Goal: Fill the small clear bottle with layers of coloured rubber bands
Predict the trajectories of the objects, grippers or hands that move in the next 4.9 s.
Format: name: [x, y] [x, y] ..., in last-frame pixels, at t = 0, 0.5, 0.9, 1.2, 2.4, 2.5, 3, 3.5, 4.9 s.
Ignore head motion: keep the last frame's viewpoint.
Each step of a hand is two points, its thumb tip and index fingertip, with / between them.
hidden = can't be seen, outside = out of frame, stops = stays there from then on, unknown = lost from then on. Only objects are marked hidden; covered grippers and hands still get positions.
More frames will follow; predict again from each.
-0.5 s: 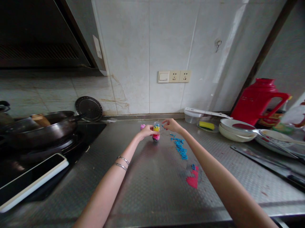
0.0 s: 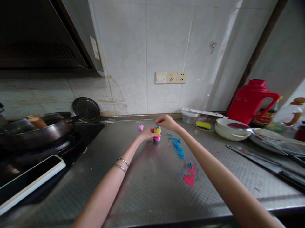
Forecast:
bunch of blue rubber bands: [180, 152] [180, 152] [180, 152] [180, 152] [180, 152] [181, 154] [180, 151] hidden [159, 121]
right hand: [158, 124]/[156, 124] [157, 122]/[158, 126] [158, 121]/[156, 122] [176, 138]/[173, 136] [190, 160]/[183, 155] [188, 160]/[183, 153] [185, 159]/[180, 150] unknown

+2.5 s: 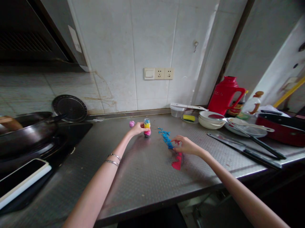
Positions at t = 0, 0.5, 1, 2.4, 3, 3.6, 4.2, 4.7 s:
bunch of blue rubber bands: [170, 144] [169, 142] hidden [149, 117] [147, 121] hidden hidden hidden

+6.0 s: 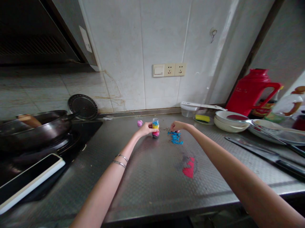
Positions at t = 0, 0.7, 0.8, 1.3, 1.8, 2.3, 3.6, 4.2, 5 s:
bunch of blue rubber bands: [175, 136] [175, 136] [175, 136] [174, 138] [173, 138] [169, 126] hidden hidden hidden
right hand: [173, 132]/[172, 133] [176, 133]/[173, 132] [175, 135]/[172, 133] [178, 142]/[174, 138] [176, 140]/[174, 138] [172, 127]/[172, 127] unknown

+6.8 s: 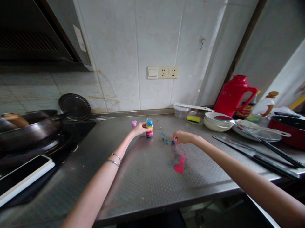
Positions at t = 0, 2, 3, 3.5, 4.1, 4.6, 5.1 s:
right hand: [177, 143]/[175, 143] [141, 116]/[145, 123] [162, 134]/[161, 132] [160, 133]/[159, 129] [163, 135]/[161, 133] [169, 141]/[166, 137] [168, 138]/[163, 136]

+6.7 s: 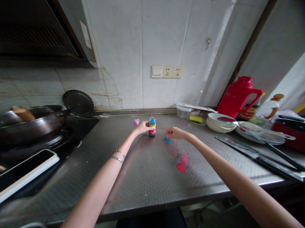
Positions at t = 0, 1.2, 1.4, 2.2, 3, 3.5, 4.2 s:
small clear bottle with coloured layers: [152, 127] [153, 127] [152, 127] [152, 127] [152, 127] [152, 127] [149, 132]
bunch of blue rubber bands: [168, 140] [168, 140] [167, 140] [166, 130] [152, 119] hidden hidden
right hand: [169, 137]/[165, 136] [172, 144]/[167, 140] [169, 144]/[167, 140] [168, 131]/[167, 132] [154, 117]/[153, 119] [142, 114]/[140, 113] [138, 123]/[135, 121]

